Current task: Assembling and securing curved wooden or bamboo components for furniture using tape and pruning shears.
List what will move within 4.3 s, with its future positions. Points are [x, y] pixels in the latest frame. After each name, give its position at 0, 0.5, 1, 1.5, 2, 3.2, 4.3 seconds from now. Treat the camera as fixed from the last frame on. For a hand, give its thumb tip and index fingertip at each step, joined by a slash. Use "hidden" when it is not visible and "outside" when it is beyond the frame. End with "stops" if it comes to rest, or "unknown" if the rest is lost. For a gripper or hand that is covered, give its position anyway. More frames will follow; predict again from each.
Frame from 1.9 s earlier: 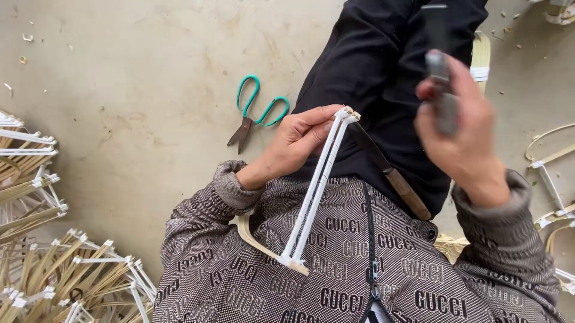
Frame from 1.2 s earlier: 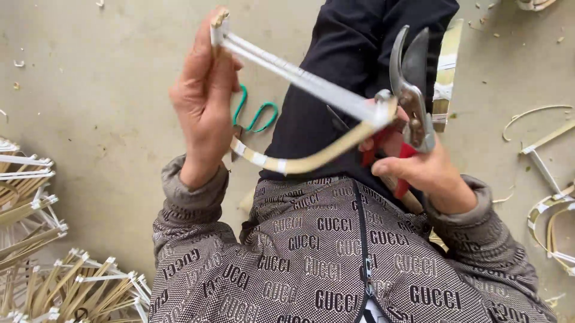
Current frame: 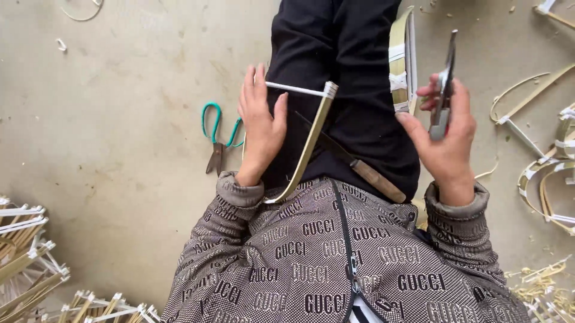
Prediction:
red-handled pruning shears: [443, 99] [519, 90] [500, 35] [452, 55] [399, 109] [444, 122] [396, 86]
taped U-shaped bamboo frame: [301, 139] [257, 121] [200, 104] [230, 83] [305, 122] [318, 190] [292, 212]
taped U-shaped bamboo frame: [402, 63] [542, 35] hidden hidden hidden hidden hidden
left hand: [283, 98]/[261, 66] [245, 98]/[229, 81] [232, 88]/[227, 85] [230, 79]/[241, 74] [306, 107]/[314, 96] [351, 108]/[368, 95] [329, 119]/[348, 109]
right hand: [401, 114]/[432, 83] [468, 87]/[508, 66] [464, 35]/[489, 3] [412, 74]/[445, 34] [389, 121]/[400, 83] [415, 129]/[436, 89] [383, 93]/[393, 87]

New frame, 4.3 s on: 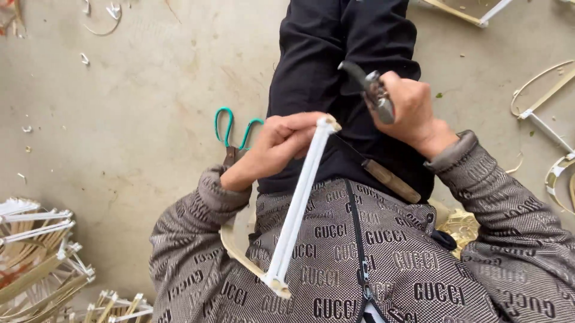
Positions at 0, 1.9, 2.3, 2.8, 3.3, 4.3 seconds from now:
red-handled pruning shears: [376, 92] [345, 73] stops
wooden-handled knife: [368, 165] [368, 165] [351, 149] [328, 128] [407, 158] [385, 201]
taped U-shaped bamboo frame: [283, 215] [336, 54] [296, 19] [310, 56] [321, 87] [380, 106]
left hand: [313, 126]/[330, 115] [328, 95]/[280, 19] [221, 72]/[225, 48] unknown
right hand: [367, 99]/[376, 93] [505, 172]/[490, 147] [325, 159]/[328, 139] [328, 143]/[324, 114] [368, 103]/[362, 58] [345, 143]/[340, 101]

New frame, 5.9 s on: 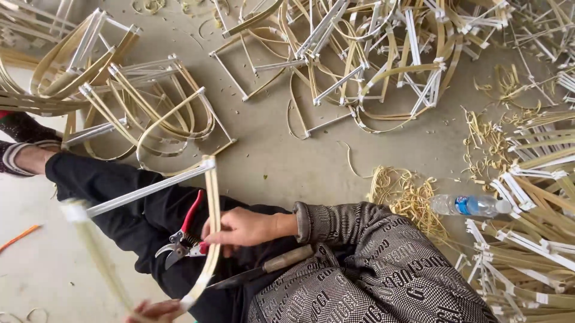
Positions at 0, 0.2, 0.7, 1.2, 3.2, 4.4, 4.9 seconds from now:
red-handled pruning shears: [184, 240] [184, 240] [184, 240] [184, 240] [185, 259] [232, 227] [222, 232]
taped U-shaped bamboo frame: [153, 238] [181, 258] [208, 239] hidden hidden hidden hidden
taped U-shaped bamboo frame: [186, 132] [186, 132] [186, 132] [186, 132] hidden outside outside
right hand: [210, 244]/[201, 239] [223, 243]/[221, 246] [240, 225]/[237, 228] [292, 120]/[290, 111] [203, 272]/[174, 245] [225, 234]/[207, 225] [218, 242]/[192, 223]

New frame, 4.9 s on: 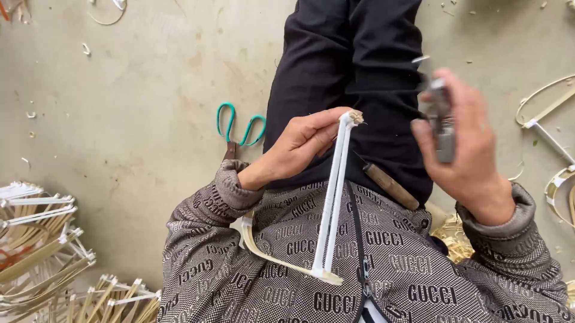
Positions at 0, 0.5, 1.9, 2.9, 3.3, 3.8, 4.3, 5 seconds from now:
red-handled pruning shears: [440, 121] [391, 129] [388, 93] [388, 124] [390, 69] [365, 92] stops
taped U-shaped bamboo frame: [310, 211] [311, 219] [324, 174] [327, 215] [274, 108] [350, 107] [324, 80] [245, 83]
left hand: [338, 128]/[356, 112] [338, 130]/[355, 116] [362, 105]/[369, 77] [342, 126]/[356, 102] [255, 32]/[269, 35] [222, 28]/[234, 38] [243, 16]/[246, 1] [247, 41]/[246, 6]
right hand: [417, 121]/[445, 74] [392, 145]/[397, 94] [353, 118]/[354, 97] [404, 118]/[424, 70] [383, 110]/[413, 38] [398, 160]/[382, 141] [364, 186]/[358, 178] [302, 197]/[305, 195]

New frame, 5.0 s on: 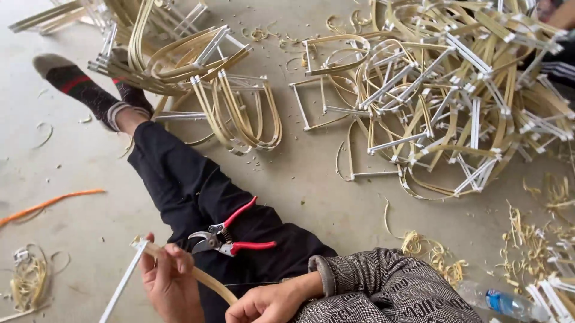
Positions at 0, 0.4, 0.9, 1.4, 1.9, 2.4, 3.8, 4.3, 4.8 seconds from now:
taped U-shaped bamboo frame: [166, 278] [191, 281] [182, 253] [309, 258] [307, 261] [309, 268] [272, 253] [256, 259] [247, 268]
left hand: [159, 253]/[151, 236] [179, 262]/[170, 244] [138, 309]/[116, 302] [262, 281]/[261, 260] [266, 271]/[268, 250] [268, 274]/[264, 250] [255, 290]/[257, 271] [249, 298]/[258, 275] [241, 297]/[251, 275]
right hand: outside outside [253, 260]/[244, 216] [277, 196]/[274, 197] [278, 201]/[276, 194] [277, 203]/[276, 198] [268, 198]/[265, 194] [264, 212]/[260, 207] [258, 219]/[252, 212]

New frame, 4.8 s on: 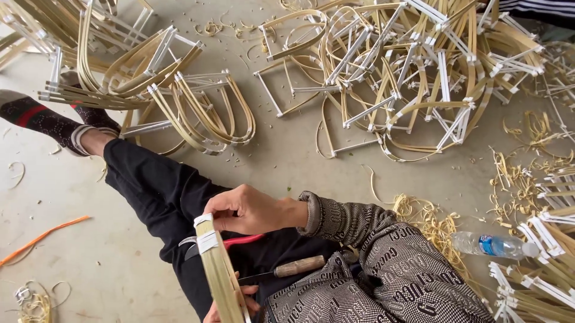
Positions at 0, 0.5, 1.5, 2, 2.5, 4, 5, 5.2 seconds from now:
red-handled pruning shears: [229, 242] [214, 219] [209, 229] [191, 233] stops
wooden-handled knife: [275, 272] [275, 272] [275, 272] [281, 260] [262, 283] [253, 291] [251, 293] [254, 277]
taped U-shaped bamboo frame: [220, 274] [128, 262] [145, 314] [206, 266] [214, 271] [257, 278] [257, 282] [263, 282]
left hand: [225, 296]/[234, 271] [193, 293]/[192, 273] [174, 316]/[173, 295] [180, 291]/[184, 269] [197, 283]/[196, 262] [196, 282]/[203, 268] [197, 291]/[208, 276] [202, 304]/[215, 290]
right hand: [213, 230]/[205, 224] [217, 248]/[208, 227] [223, 249]/[208, 239] [239, 261]/[227, 249] [221, 283]/[207, 277] [233, 297]/[216, 273] [242, 299]/[226, 272] [248, 271]/[239, 257]

